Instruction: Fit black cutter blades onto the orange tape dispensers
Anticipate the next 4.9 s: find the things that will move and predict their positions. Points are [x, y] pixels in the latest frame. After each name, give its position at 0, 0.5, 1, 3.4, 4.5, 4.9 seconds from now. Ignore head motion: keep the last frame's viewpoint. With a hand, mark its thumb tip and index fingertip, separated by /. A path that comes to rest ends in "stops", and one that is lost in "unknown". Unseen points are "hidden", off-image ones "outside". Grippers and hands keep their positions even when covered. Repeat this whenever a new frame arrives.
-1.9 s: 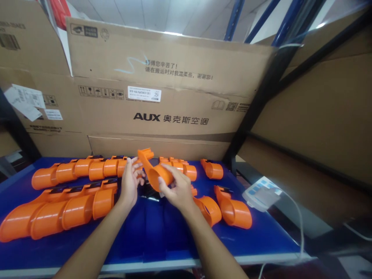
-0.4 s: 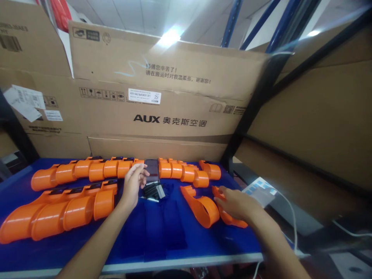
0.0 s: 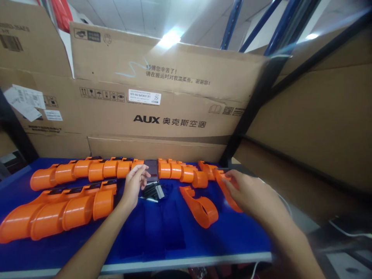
orange tape dispenser: [230, 191] [157, 175] [147, 188] hidden [153, 201] [149, 199]
black cutter blade: hidden [151, 155] [148, 158] hidden [153, 169] [150, 166]
right hand: [224, 179]/[226, 179] [156, 174]/[156, 176] [156, 168]/[156, 166] [158, 185]/[157, 188] [162, 176]/[158, 164] [160, 179]/[157, 162]

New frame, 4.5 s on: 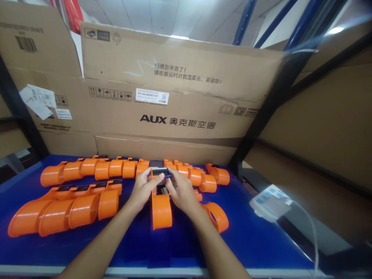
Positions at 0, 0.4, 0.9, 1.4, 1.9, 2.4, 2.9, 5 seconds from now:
orange tape dispenser: [161, 206] [156, 203] [159, 205] [157, 205] [159, 209] [152, 205] [152, 204] [144, 199]
left hand: [164, 175]/[162, 173] [160, 170]/[156, 170] [162, 173]/[160, 173] [160, 171]/[158, 173] [159, 171]/[161, 173] [155, 169]/[155, 173] [153, 168]/[154, 172] [138, 159]/[143, 167]
right hand: [169, 179]/[165, 166] [166, 181]/[163, 164] [167, 185]/[162, 168] [166, 182]/[163, 166] [167, 181]/[163, 171] [175, 175]/[172, 178] [169, 186]/[166, 185] [164, 190]/[160, 187]

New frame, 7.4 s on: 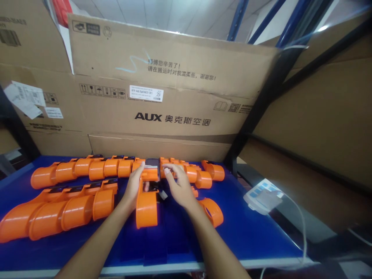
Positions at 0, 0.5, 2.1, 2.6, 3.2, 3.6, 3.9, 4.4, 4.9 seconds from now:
orange tape dispenser: [146, 204] [153, 208] hidden [145, 190] [162, 184] [241, 203] [230, 213] [233, 215] [233, 215]
orange tape dispenser: [214, 171] [214, 171] [214, 171] [214, 171] [214, 171] [214, 171] [214, 171] [214, 171] [218, 156]
thin silver metal blade: [151, 167] [161, 170] hidden hidden hidden hidden hidden hidden hidden
left hand: [145, 162]/[151, 171] [160, 173]/[160, 172] unknown
right hand: [165, 170]/[162, 167] [164, 170]/[163, 172] [167, 196]/[165, 195] [161, 182]/[159, 179] [168, 191]/[165, 174] [242, 193]/[241, 192] [229, 206]/[231, 203] [214, 168]/[219, 161] [218, 158]/[223, 151]

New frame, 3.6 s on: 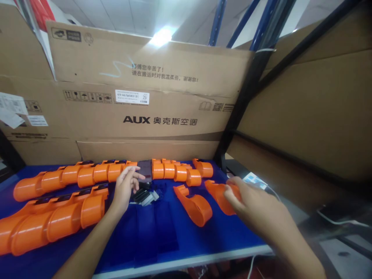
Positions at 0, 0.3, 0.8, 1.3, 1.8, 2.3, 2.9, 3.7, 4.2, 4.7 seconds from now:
orange tape dispenser: [224, 196] [216, 207] [220, 208] stops
orange tape dispenser: [203, 168] [203, 168] [203, 168] [206, 153] [157, 168] [144, 188] [145, 199] [145, 200] [129, 194] [125, 193]
black cutter blade: hidden hidden hidden [201, 144] [147, 150] [140, 159] [144, 165] [144, 166] [136, 161] [124, 157]
left hand: [135, 168]/[138, 167] [137, 168]/[139, 169] [138, 167]/[139, 168] [138, 167]/[140, 169] [139, 167]/[142, 164] [134, 166]/[137, 167] [143, 168]/[143, 163] [144, 168]/[145, 165] [127, 161]/[133, 171] [117, 160]/[119, 170]
right hand: [226, 187]/[227, 186] [217, 200]/[219, 198] [202, 165]/[208, 158] [206, 156]/[210, 149] [162, 168]/[165, 158] [153, 165]/[152, 165] [151, 175]/[150, 178] [153, 177]/[153, 183] [147, 188]/[148, 182] [139, 203]/[137, 201]

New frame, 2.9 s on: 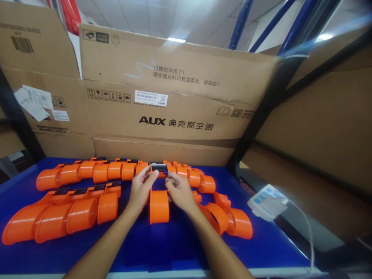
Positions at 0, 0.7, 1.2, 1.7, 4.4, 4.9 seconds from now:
orange tape dispenser: [159, 202] [159, 203] [142, 196] [139, 194] [142, 196] [149, 201]
black cutter blade: [159, 167] [159, 168] [151, 162] [140, 157] [148, 161] [155, 166]
left hand: [158, 170]/[157, 165] [160, 170]/[160, 167] [142, 161]/[147, 172] [133, 159]/[133, 170] [142, 162]/[141, 170] [152, 166]/[152, 167]
right hand: [165, 178]/[163, 180] [167, 180]/[166, 186] [161, 191]/[161, 185] [151, 205]/[150, 203] [152, 217]/[146, 218] [167, 179]/[167, 165]

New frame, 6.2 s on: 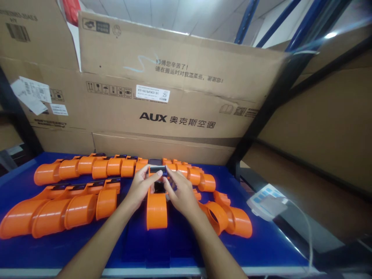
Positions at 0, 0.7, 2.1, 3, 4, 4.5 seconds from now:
orange tape dispenser: [156, 206] [159, 210] [158, 214] [152, 207] [155, 209] [150, 208]
right hand: [166, 179]/[164, 164] [170, 186]/[164, 167] [169, 181]/[165, 176] [173, 183]/[172, 183] [170, 177]/[170, 173] [169, 177]/[167, 169]

